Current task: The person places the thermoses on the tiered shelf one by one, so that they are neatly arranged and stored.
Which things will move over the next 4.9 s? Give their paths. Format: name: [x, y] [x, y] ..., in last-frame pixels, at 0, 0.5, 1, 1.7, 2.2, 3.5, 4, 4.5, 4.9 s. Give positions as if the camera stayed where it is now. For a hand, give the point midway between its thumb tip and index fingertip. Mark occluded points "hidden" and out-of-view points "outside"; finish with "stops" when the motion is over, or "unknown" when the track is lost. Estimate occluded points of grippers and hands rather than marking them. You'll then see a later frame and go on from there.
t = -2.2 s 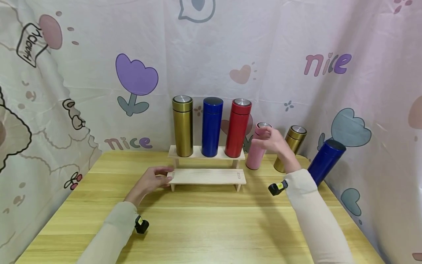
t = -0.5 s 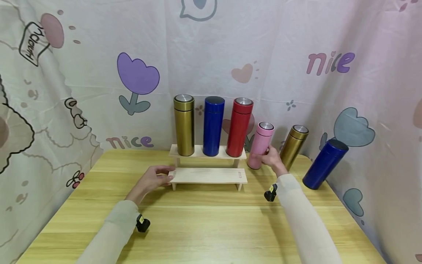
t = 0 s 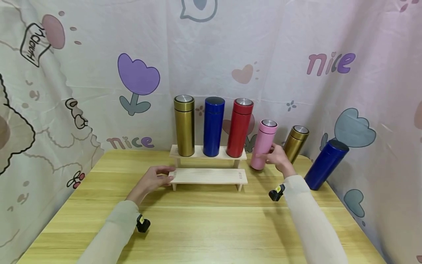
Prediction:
pink thermos: [263, 145] [267, 145] [267, 145] [257, 146] [246, 148] [213, 151] [202, 152] [195, 152] [190, 152]
right hand: [258, 151] [262, 150] [262, 151] [252, 154] [240, 155] [207, 159] [197, 161] [189, 161] [185, 160]

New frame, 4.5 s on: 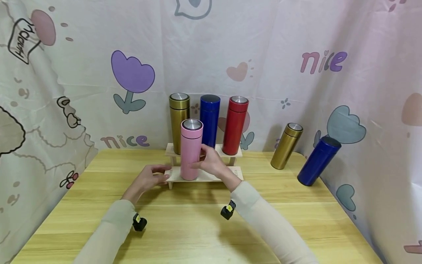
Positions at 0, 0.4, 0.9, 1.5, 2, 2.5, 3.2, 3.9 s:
pink thermos: [191, 150] [186, 150] [181, 151] stops
right hand: [185, 159] [181, 159] [177, 160] [175, 158] [175, 158] [175, 157] [176, 161] [182, 159]

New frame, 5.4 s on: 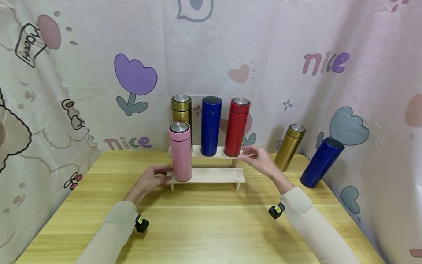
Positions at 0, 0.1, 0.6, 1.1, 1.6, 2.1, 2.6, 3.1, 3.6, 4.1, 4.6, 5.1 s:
gold thermos: [289, 147] [289, 147] [289, 147] [289, 147] [289, 147] [289, 147] [289, 147] [288, 148] [279, 145] [273, 142] [264, 141] [249, 144]
right hand: [238, 154] [241, 154] [259, 155] [274, 153] [285, 157] [292, 156] [286, 156] [284, 154] [276, 150] [269, 148] [260, 149] [245, 152]

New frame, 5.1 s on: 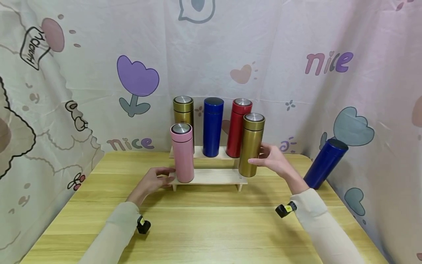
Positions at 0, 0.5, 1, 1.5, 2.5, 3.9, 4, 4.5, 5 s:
gold thermos: [251, 145] [238, 147] [225, 149] [218, 152] [213, 152] stops
right hand: [247, 153] [234, 154] [222, 158] [215, 160] [210, 159] stops

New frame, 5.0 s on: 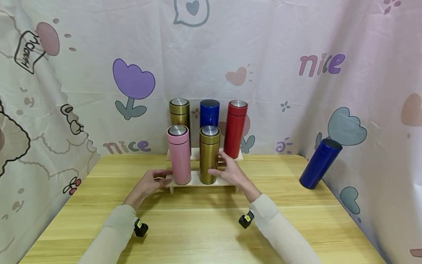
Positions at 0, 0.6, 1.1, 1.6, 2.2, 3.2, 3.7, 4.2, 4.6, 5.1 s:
right hand: [206, 162] [227, 159] [246, 157] [267, 158] [286, 159] [337, 164] [339, 164] [329, 165] [326, 164] [325, 163]

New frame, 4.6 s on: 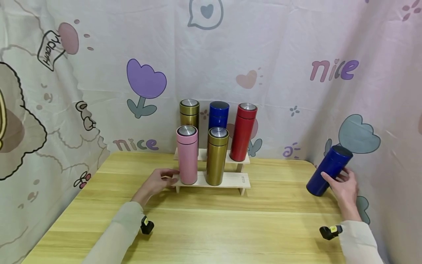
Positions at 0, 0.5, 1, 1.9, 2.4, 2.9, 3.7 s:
blue thermos: [329, 170] [329, 170] [317, 163] [278, 155] [260, 153] [250, 156] [245, 156]
right hand: [335, 170] [334, 170] [319, 161] [279, 153] [259, 152] [248, 154] [243, 155]

